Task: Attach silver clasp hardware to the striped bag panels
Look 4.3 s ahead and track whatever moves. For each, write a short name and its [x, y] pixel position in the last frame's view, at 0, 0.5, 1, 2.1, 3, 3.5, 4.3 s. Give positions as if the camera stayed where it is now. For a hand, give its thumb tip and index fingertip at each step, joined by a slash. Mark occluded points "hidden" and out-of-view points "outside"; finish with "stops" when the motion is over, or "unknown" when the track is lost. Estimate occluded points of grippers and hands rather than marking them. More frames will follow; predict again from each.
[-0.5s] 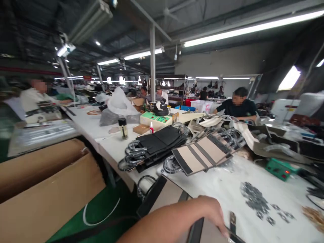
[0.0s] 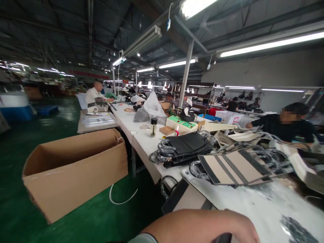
black and beige striped bag panel with handles: [190, 201] outside outside [240, 233] [222, 224] [217, 225] [213, 223]
left hand: outside [289, 229]/[273, 223] [282, 221]/[264, 214] outside outside outside outside

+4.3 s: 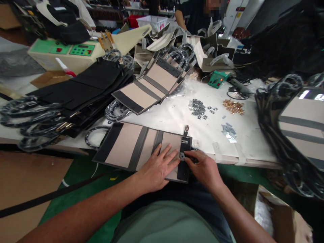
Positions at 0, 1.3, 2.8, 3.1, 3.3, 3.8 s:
black and beige striped bag panel with handles: [144, 151] [143, 150] [150, 153] [143, 151] stops
tape-wrapped hand tool: [195, 161] [203, 153] hidden [199, 151] [190, 152] [188, 150]
left hand: [168, 181]/[180, 161] [174, 165]/[180, 158] [178, 181]/[185, 166] [176, 179]/[182, 161] stops
right hand: [186, 158]/[184, 154] [215, 137]/[204, 141] unknown

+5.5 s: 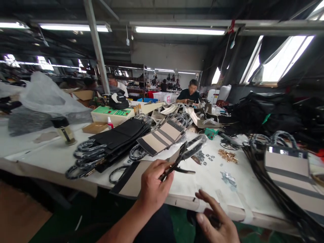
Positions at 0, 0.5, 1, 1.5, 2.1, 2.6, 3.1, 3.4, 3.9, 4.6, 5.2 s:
black and beige striped bag panel with handles: [149, 174] [166, 164] [248, 211] [216, 231] [211, 221] [213, 211] [215, 204] [214, 205] [212, 204] [214, 203] [220, 213]
tape-wrapped hand tool: [210, 217] [241, 205] [287, 185] hidden hidden [222, 185] [197, 199] [189, 200] [191, 190] [193, 192] [206, 155]
left hand: [171, 172]/[177, 165] [188, 202]/[188, 172] [144, 164]/[159, 153] [191, 219]/[192, 227] [184, 208]/[184, 214] [185, 198]/[186, 203] [186, 196]/[186, 202] [185, 196]/[185, 202] [184, 199]/[184, 204] stops
right hand: [196, 213]/[196, 195] [165, 202]/[172, 173] [273, 208]/[257, 199] [236, 230]/[218, 209] [192, 189]/[189, 183] [204, 168]/[207, 175] [197, 175]/[198, 186] [180, 182]/[184, 192] [176, 179]/[183, 192] [184, 181]/[189, 193] [192, 187]/[190, 181]

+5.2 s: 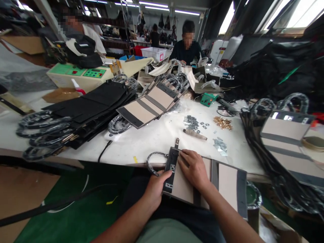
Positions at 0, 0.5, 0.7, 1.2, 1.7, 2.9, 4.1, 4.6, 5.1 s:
black and beige striped bag panel with handles: [208, 181] [210, 180] [207, 180] [205, 178] [205, 182] [199, 182] [202, 184] [203, 182] [203, 179]
tape-wrapped hand tool: [195, 134] [195, 134] [195, 134] [195, 134] [195, 134] [195, 134] [195, 134] [195, 134] [198, 123]
left hand: [174, 171]/[175, 173] [170, 171]/[173, 156] [174, 165]/[175, 152] [173, 163]/[175, 150] [172, 163]/[175, 151] [175, 166]/[174, 150] [171, 164]/[174, 151] [172, 153]/[177, 152] [173, 152]/[176, 152]
right hand: [181, 158]/[179, 152] [181, 162]/[179, 153] [182, 162]/[179, 153] [180, 161]/[178, 151] [180, 159]/[179, 149] [178, 147]/[180, 149] [177, 153]/[175, 155] [180, 155]/[175, 154] [194, 124]/[194, 121]

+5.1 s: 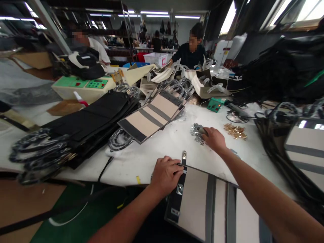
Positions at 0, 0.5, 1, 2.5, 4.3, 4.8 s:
black and beige striped bag panel with handles: [220, 209] [217, 213] [217, 211] [214, 212] [214, 210] [212, 214]
tape-wrapped hand tool: [208, 134] [202, 166] [192, 168] [190, 170] [188, 169] [196, 165]
right hand: [203, 135]/[202, 130] [203, 151]/[206, 160] [185, 159]/[189, 165] [189, 157]/[192, 169] [186, 161]/[191, 172] [186, 158]/[192, 167]

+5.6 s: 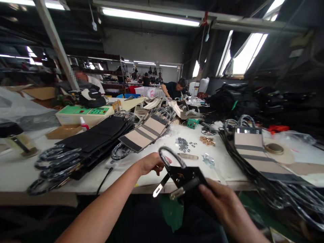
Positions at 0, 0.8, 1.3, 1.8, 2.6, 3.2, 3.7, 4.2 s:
black and beige striped bag panel with handles: [187, 186] [177, 166] [181, 168] [171, 175] [171, 181] [168, 179] stops
tape-wrapped hand tool: [188, 156] hidden hidden hidden [186, 159] [176, 181] [176, 178] [174, 176]
left hand: [169, 163]/[170, 164] [167, 145]/[164, 147] [163, 138]/[180, 142] [156, 155]/[158, 159] [169, 176]/[169, 171] [167, 176]/[169, 170] [167, 178]/[169, 173] [169, 179]/[169, 172]
right hand: [200, 191]/[191, 180] [191, 144]/[197, 132] [204, 139]/[196, 136] [184, 153]/[180, 154] [188, 162]/[186, 157] [179, 178]/[177, 180] [177, 183]/[177, 176] [175, 182]/[176, 174]

